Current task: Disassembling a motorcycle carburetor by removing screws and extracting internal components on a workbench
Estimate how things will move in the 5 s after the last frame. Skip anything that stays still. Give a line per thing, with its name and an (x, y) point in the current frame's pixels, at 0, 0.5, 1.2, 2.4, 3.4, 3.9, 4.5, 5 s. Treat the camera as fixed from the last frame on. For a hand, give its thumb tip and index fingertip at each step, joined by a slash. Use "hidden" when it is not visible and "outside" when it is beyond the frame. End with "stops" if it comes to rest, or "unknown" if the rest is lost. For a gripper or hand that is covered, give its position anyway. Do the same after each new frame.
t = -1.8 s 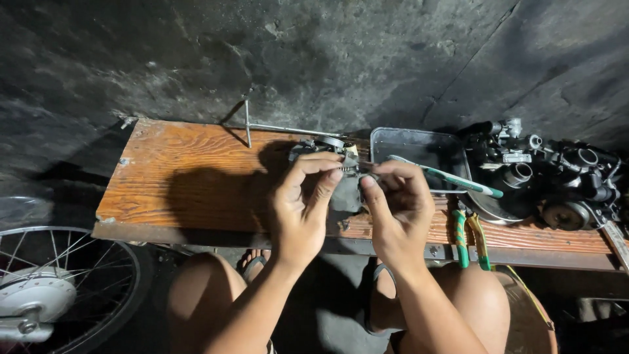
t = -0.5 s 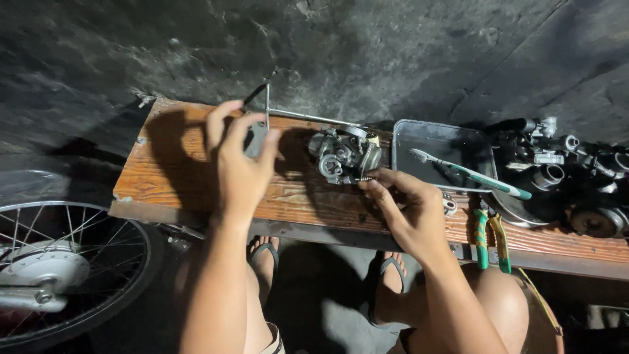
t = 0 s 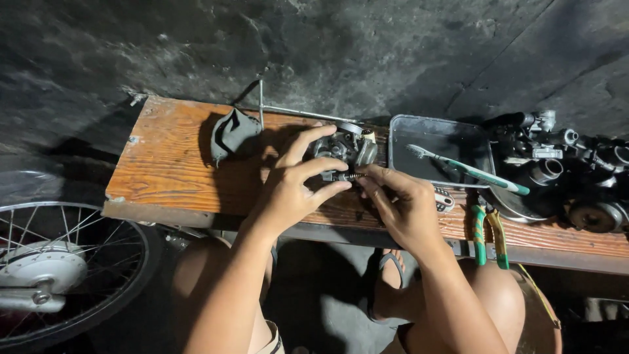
right hand: (363, 180)/(356, 169) (359, 175)/(356, 167) (361, 171)/(358, 175) (367, 180)/(363, 180) (363, 173)/(363, 177) (362, 167)/(366, 187) (364, 174)/(360, 173) (363, 170)/(361, 172)

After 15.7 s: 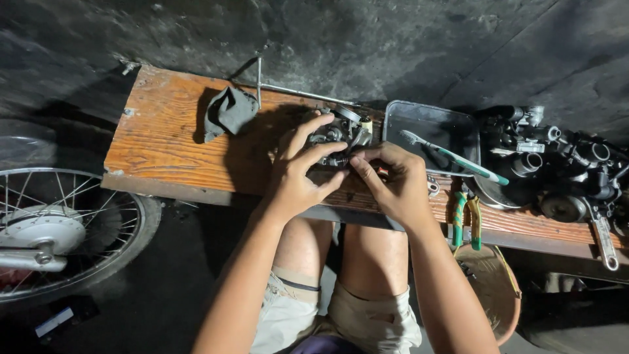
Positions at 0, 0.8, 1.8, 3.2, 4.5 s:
left hand: (346, 172)/(348, 148) (340, 166)/(344, 129) stops
right hand: (353, 158)/(355, 158) (354, 162)/(356, 164) (354, 162)/(356, 164) (353, 164)/(358, 166) (354, 152)/(358, 184)

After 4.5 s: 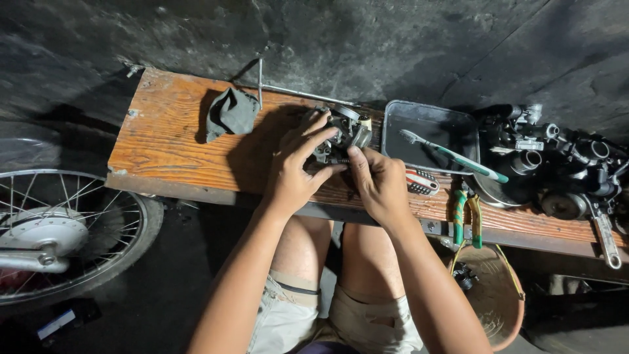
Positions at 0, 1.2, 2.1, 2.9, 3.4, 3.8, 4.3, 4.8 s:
right hand: (354, 149)/(358, 181) (356, 160)/(357, 169) (358, 158)/(358, 171) (356, 164)/(354, 168) (359, 161)/(355, 172) (354, 163)/(356, 167) (355, 160)/(356, 174) (358, 160)/(357, 174)

